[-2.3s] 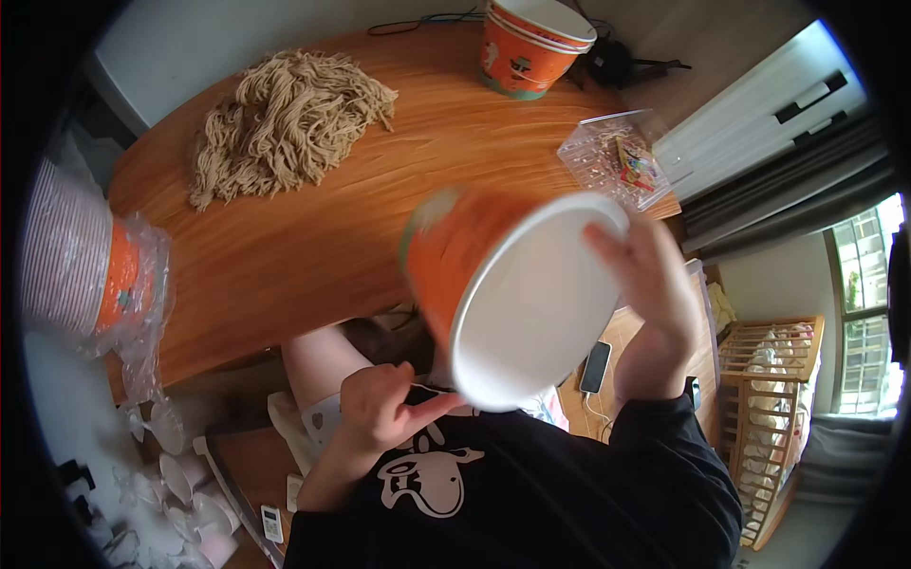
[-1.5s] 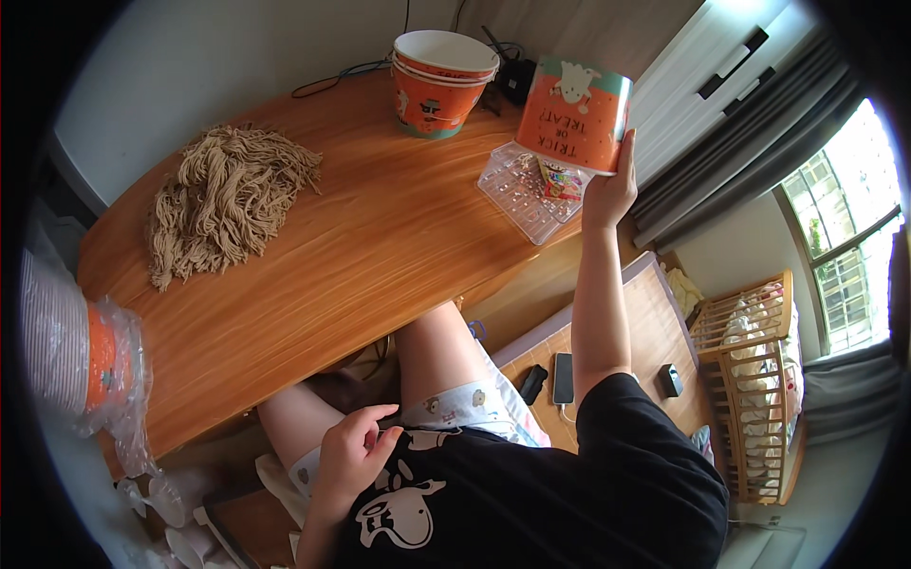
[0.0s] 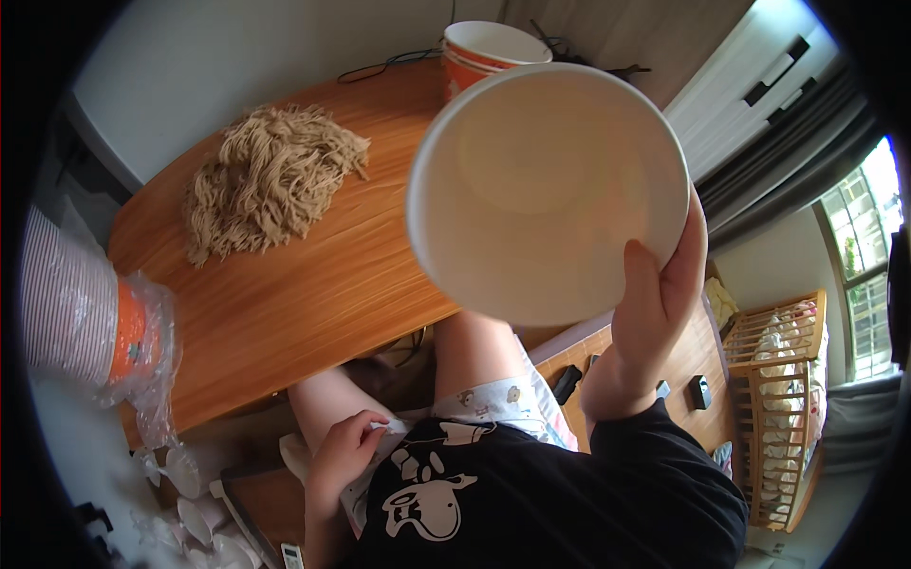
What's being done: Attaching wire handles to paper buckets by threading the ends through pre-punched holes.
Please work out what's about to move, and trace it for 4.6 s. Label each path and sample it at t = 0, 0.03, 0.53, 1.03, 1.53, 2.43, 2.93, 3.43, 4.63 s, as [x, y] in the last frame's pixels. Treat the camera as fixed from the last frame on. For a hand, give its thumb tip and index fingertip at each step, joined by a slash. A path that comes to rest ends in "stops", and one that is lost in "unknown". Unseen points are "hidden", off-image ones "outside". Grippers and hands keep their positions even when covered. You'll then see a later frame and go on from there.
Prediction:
orange paper bucket: [548, 192] [532, 206] [393, 274] [359, 288] [359, 288] [359, 288] [359, 288] [385, 270] [374, 286]
beige twine handle: hidden hidden [400, 444] [371, 430] [373, 449] [398, 477] [343, 457] [355, 327] hidden
left hand: [382, 431]/[380, 423] [382, 433]/[382, 423] [364, 460]/[366, 448] [309, 481]/[351, 472] [334, 462]/[363, 462] [372, 440]/[377, 440] [294, 382]/[298, 383] [347, 339]/[348, 341] [379, 341]/[369, 344]
right hand: [648, 238]/[679, 167] [636, 245]/[657, 166] [469, 236]/[462, 182] [391, 425]/[366, 400] [389, 444]/[372, 428] [374, 443]/[353, 437] [342, 368]/[306, 343] [452, 314]/[422, 303] [419, 302]/[380, 287]

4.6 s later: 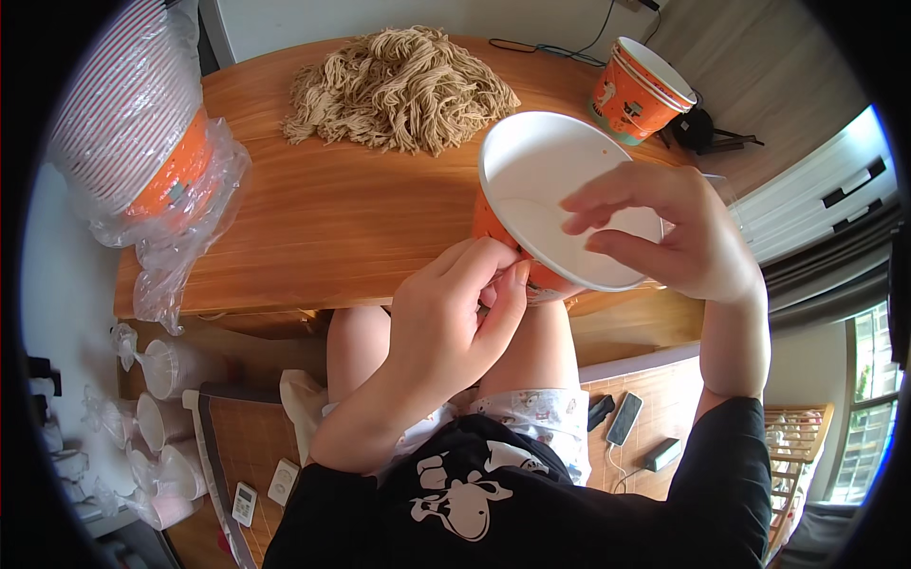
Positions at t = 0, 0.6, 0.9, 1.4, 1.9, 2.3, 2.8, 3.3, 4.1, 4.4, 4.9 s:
beige twine handle: hidden hidden hidden [502, 286] [508, 321] [489, 345] [516, 321] [519, 328] [485, 302] stops
left hand: [521, 275]/[508, 275] [524, 277]/[511, 274] [528, 279]/[516, 278] [508, 287]/[490, 273] [482, 335]/[463, 309] [466, 359]/[438, 335] [500, 337]/[496, 342] [513, 334]/[513, 323] [506, 292]/[499, 285] [509, 296]/[501, 287] [515, 283]/[502, 279]
right hand: [599, 242]/[571, 209] [554, 254]/[525, 220] [547, 259]/[521, 223] [569, 244]/[543, 196] [540, 319]/[523, 284] [538, 344]/[522, 327] [538, 342]/[527, 300] [537, 322]/[523, 317] [608, 242]/[602, 172] [600, 235]/[590, 162] [562, 248]/[521, 172]

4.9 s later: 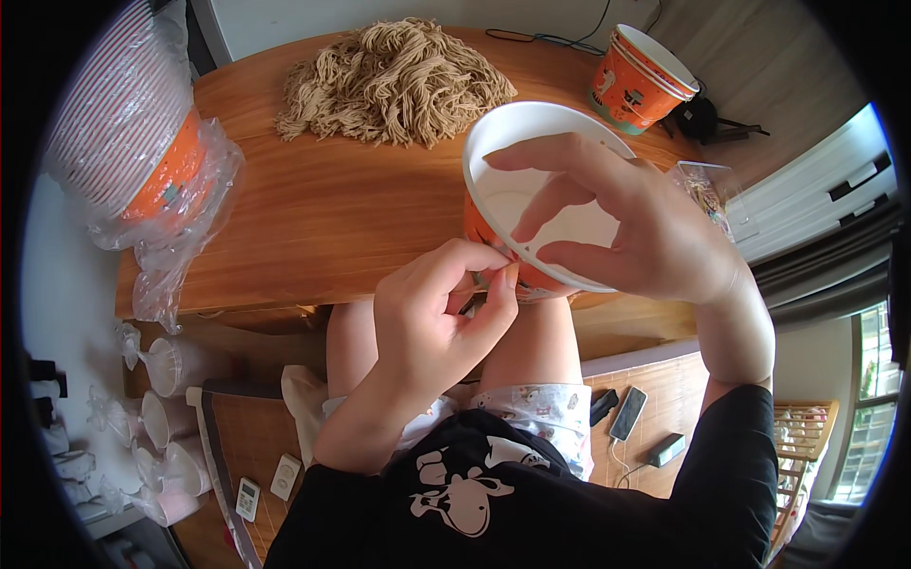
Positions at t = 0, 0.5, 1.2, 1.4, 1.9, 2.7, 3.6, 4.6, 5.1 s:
beige twine handle: [475, 300] [497, 296] [527, 289] [531, 302] [532, 291] [535, 294] [507, 298] [498, 296] [496, 295]
left hand: [510, 278]/[497, 274] [494, 294]/[511, 291] [516, 308]/[524, 303] [513, 306]/[519, 292] [518, 315]/[521, 298] [517, 316]/[514, 295] [495, 309]/[487, 294] [481, 303]/[477, 292] [484, 300]/[477, 287]
right hand: [558, 241]/[511, 161] [572, 265]/[570, 214] [523, 330]/[567, 306] [539, 341]/[583, 304] [485, 345]/[531, 347] [538, 326]/[555, 336] [513, 312]/[531, 300] [518, 306]/[521, 279] [514, 304]/[522, 276]

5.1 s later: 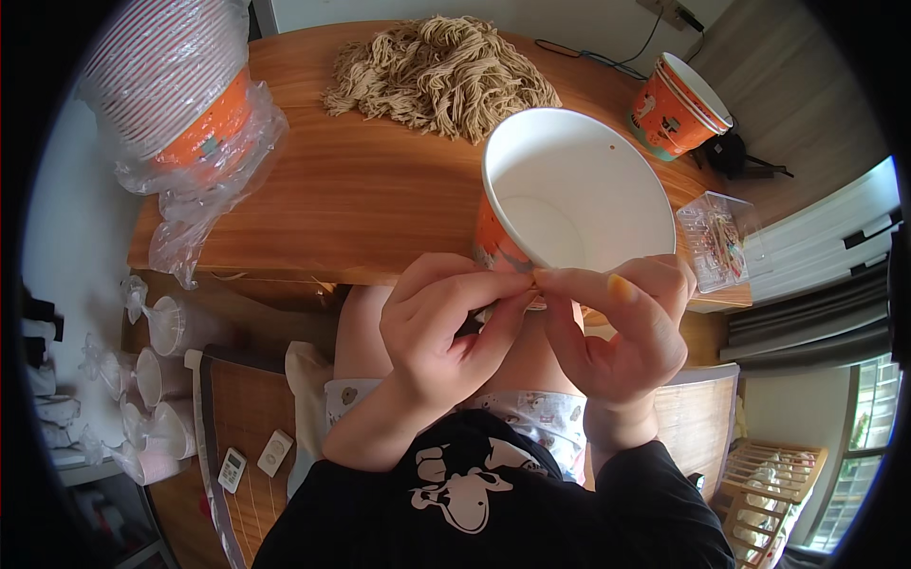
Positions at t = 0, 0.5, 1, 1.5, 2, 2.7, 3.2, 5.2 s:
orange paper bucket: [572, 203] [572, 203] [572, 203] [572, 203] [572, 203] [569, 197] [569, 195] [550, 186]
beige twine handle: [535, 287] [495, 310] [542, 287] [550, 281] [555, 284] [561, 280] [564, 277] [570, 289]
left hand: [519, 293]/[518, 277] [523, 296]/[522, 281] [526, 302]/[528, 279] [532, 299]/[528, 280] [540, 297]/[538, 287] [538, 287]/[536, 276] [539, 285]/[538, 271] [534, 264]/[567, 250]
right hand: [550, 299]/[569, 269] [550, 296]/[571, 272] [555, 298]/[583, 268] [555, 299]/[582, 276] [558, 293]/[603, 258] [569, 289]/[638, 242] [568, 281]/[616, 256] [561, 340]/[628, 322]

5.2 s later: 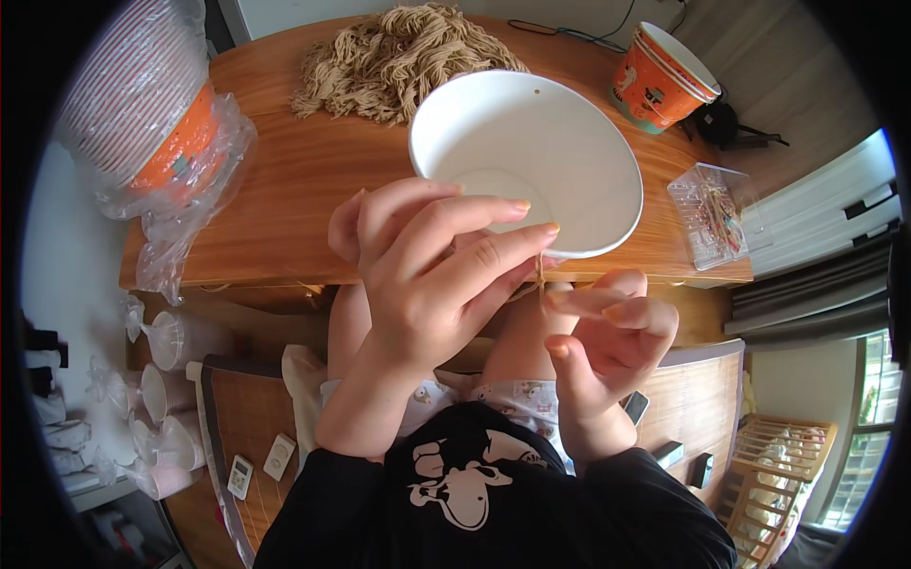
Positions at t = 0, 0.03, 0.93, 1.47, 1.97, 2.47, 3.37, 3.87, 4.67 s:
orange paper bucket: [524, 168] [523, 167] [517, 174] [506, 190] [489, 237] [532, 167] stops
beige twine handle: [542, 277] [541, 280] [569, 322] [671, 318] [484, 191] [571, 168] [553, 210] [533, 191] [558, 203]
left hand: [503, 253]/[535, 235] [506, 253]/[536, 234] [532, 273]/[536, 275] [395, 232]/[387, 230] [352, 99]/[386, 148] [495, 406]/[501, 375] [375, 238]/[404, 290] [458, 320]/[489, 338] [484, 320]/[489, 304]
right hand: [536, 333]/[609, 311] [537, 334]/[609, 311] [592, 359]/[634, 331] [708, 254]/[718, 251] [607, 256]/[602, 216] [562, 272]/[553, 227] [520, 343]/[511, 284] [519, 322]/[523, 275] [500, 320]/[455, 314]

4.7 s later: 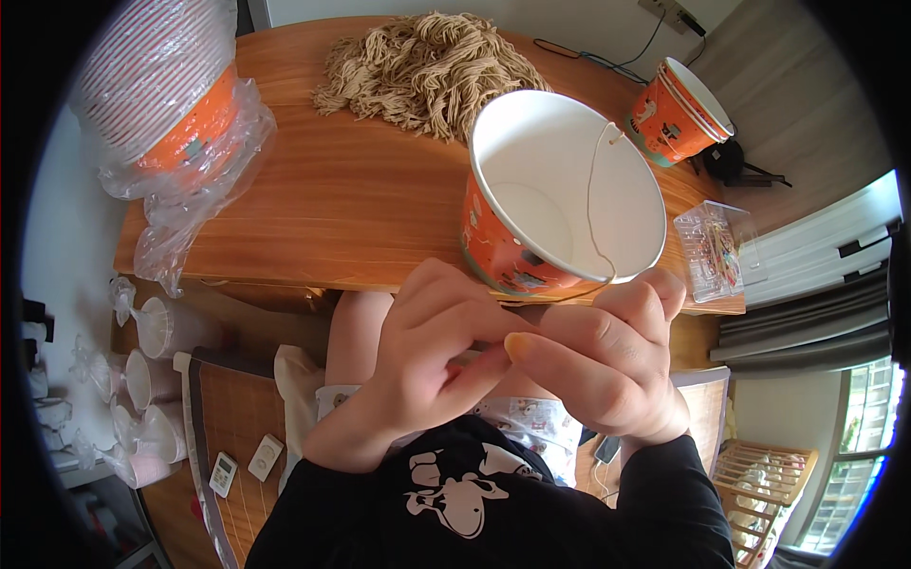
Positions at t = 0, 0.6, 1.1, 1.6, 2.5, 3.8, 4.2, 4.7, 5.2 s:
beige twine handle: [595, 242] [594, 236] [584, 230] [552, 309] [581, 224] [545, 239] [543, 232] [573, 247] [567, 224]
left hand: [508, 343]/[520, 330] [499, 276]/[497, 268] [508, 266]/[501, 259] [523, 265]/[507, 248] [495, 266]/[523, 264] [458, 293]/[452, 277] [478, 308]/[476, 290] [476, 304]/[471, 298] [470, 302]/[469, 287]
right hand: [528, 346]/[503, 343] [595, 245]/[607, 182] [586, 230]/[544, 170] [573, 233]/[542, 167] [535, 291]/[559, 252] [478, 366]/[516, 331] [493, 351]/[520, 320] [513, 323]/[552, 285] [516, 316]/[545, 284]

